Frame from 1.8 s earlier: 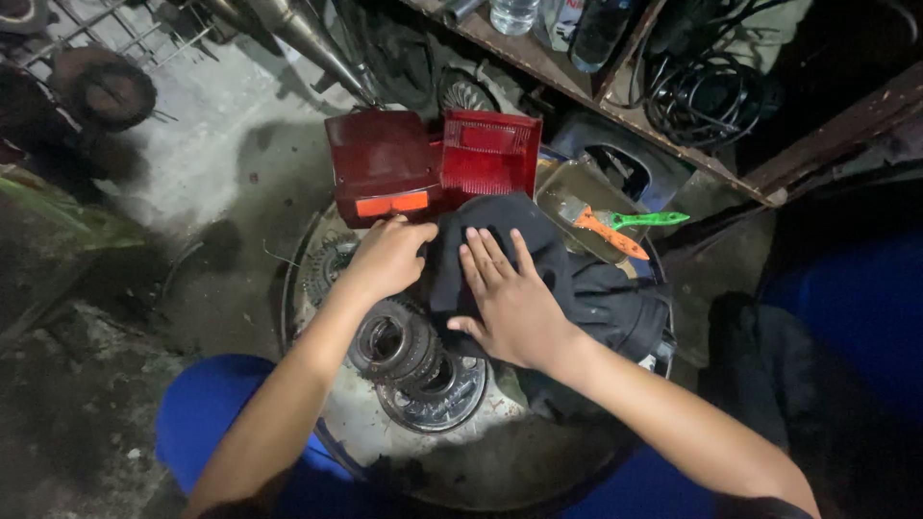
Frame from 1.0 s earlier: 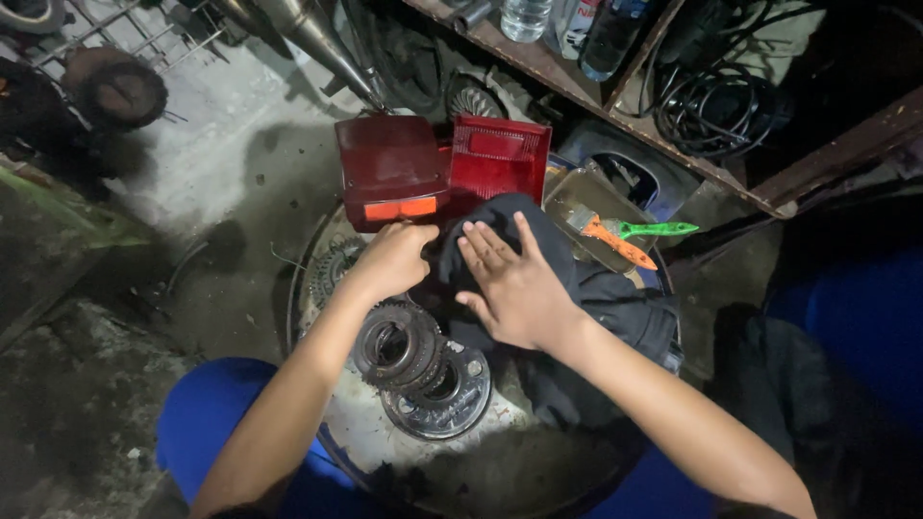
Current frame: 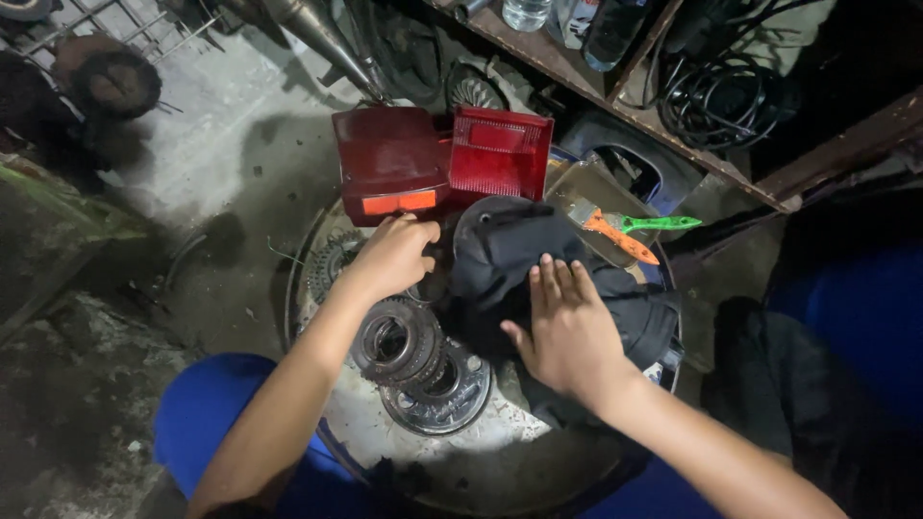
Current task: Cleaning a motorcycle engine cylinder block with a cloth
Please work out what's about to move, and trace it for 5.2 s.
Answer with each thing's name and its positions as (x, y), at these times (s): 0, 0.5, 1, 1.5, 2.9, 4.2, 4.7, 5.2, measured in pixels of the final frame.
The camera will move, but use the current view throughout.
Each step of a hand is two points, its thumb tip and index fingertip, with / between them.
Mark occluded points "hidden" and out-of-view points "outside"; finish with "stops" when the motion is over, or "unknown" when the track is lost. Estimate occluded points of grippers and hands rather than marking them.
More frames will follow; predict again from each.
dark gray cloth: (560, 300) (568, 312) (562, 312) (559, 287) (561, 300) (569, 321) (561, 297) (566, 307)
right hand: (501, 330)/(537, 272) (501, 269)/(536, 218) (460, 289)/(468, 229) (465, 361)/(484, 286) (451, 347)/(463, 266) (470, 297)/(499, 223) (459, 374)/(467, 286) (514, 366)/(536, 280)

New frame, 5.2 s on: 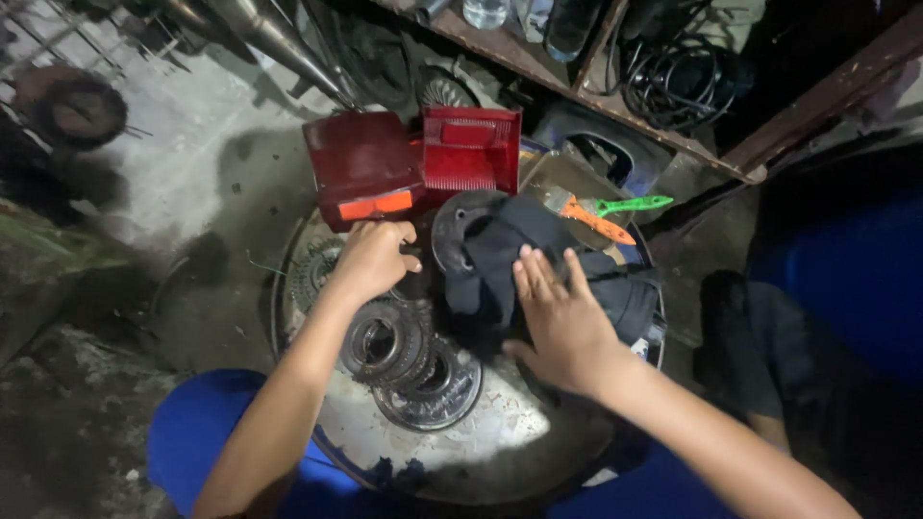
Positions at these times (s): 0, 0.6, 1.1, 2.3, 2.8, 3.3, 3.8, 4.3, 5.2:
right hand: (503, 353)/(517, 267) (466, 276)/(487, 210) (462, 345)/(453, 274) (440, 302)/(449, 231) (474, 362)/(472, 282) (472, 357)/(466, 278) (428, 299)/(439, 229) (443, 290)/(447, 227) (473, 362)/(474, 285)

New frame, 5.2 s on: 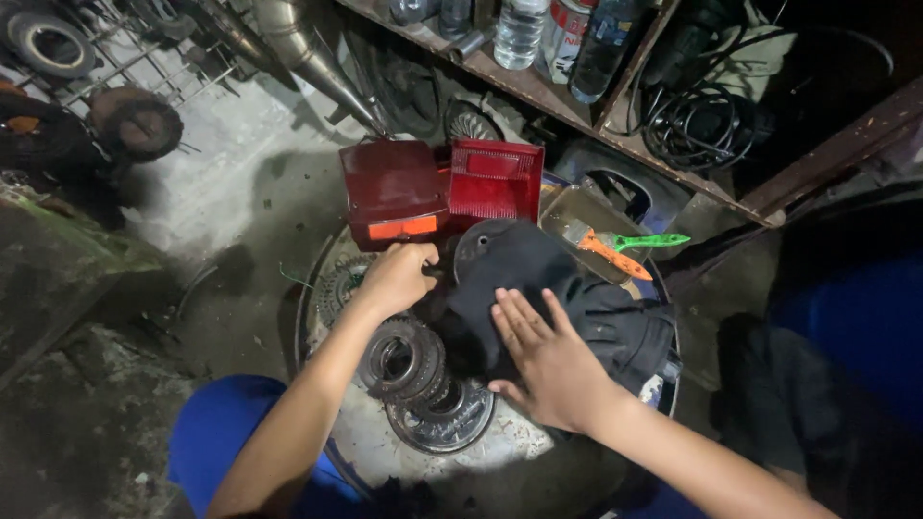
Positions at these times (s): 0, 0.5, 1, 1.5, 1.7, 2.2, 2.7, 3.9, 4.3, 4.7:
dark gray cloth: (560, 314) (569, 320) (555, 323) (565, 326) (570, 331) (564, 330) stops
right hand: (488, 386)/(493, 310) (461, 315)/(470, 254) (490, 325)/(497, 262) (521, 352)/(535, 283) (516, 316)/(535, 255) (470, 293)/(480, 233) (466, 361)/(468, 286) (455, 344)/(455, 278) (458, 294)/(470, 238) (500, 300)/(519, 246)

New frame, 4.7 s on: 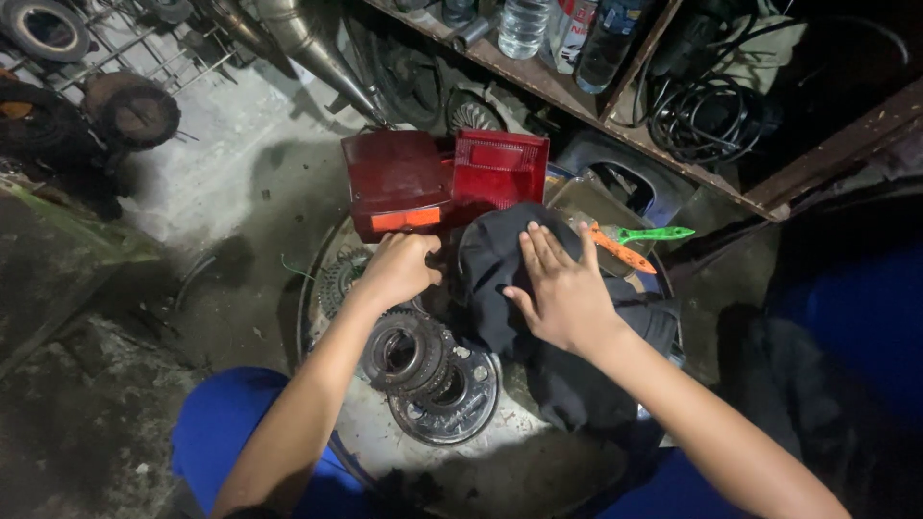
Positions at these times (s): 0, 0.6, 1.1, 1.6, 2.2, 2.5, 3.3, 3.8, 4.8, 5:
right hand: (505, 292)/(525, 238) (495, 383)/(505, 302) (460, 347)/(466, 269) (478, 371)/(482, 293) (530, 312)/(544, 255) (512, 278)/(526, 228) (477, 354)/(477, 283) (518, 353)/(539, 288) (457, 319)/(463, 251) (459, 340)/(463, 266)

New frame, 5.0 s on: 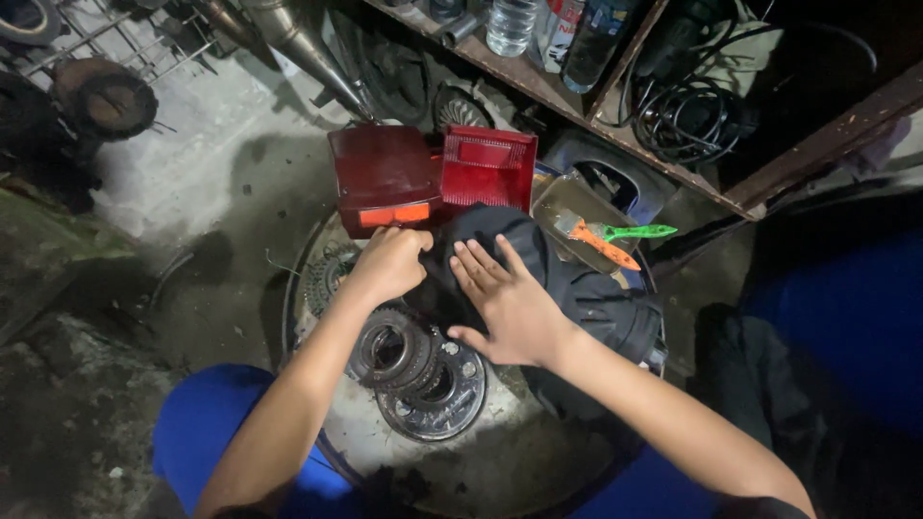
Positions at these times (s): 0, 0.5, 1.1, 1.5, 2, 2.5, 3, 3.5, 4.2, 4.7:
right hand: (449, 335)/(453, 262) (489, 387)/(494, 301) (512, 308)/(534, 247) (489, 283)/(510, 224) (448, 319)/(456, 246) (475, 365)/(472, 290) (463, 356)/(465, 283) (454, 272)/(467, 222) (510, 319)/(534, 259) (494, 378)/(509, 296)

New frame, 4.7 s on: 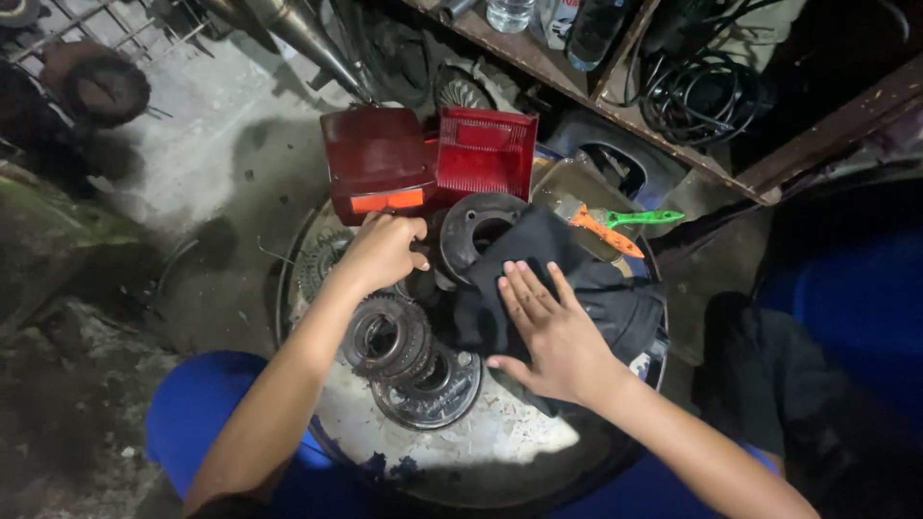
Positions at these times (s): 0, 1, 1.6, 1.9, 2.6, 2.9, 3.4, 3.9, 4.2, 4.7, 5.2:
left hand: (424, 263)/(424, 241) (415, 254)/(428, 236) (409, 251)/(426, 238) (422, 263)/(425, 238) (420, 262)/(426, 239) (415, 256)/(427, 236) (426, 261)/(425, 240) stops
right hand: (486, 366)/(502, 282) (444, 279)/(450, 214) (444, 326)/(451, 251) (497, 363)/(509, 282) (451, 263)/(471, 202) (447, 332)/(455, 256) (497, 307)/(530, 241) (457, 245)/(483, 191) (432, 314)/(448, 241) (502, 330)/(532, 267) (499, 268)/(524, 211)

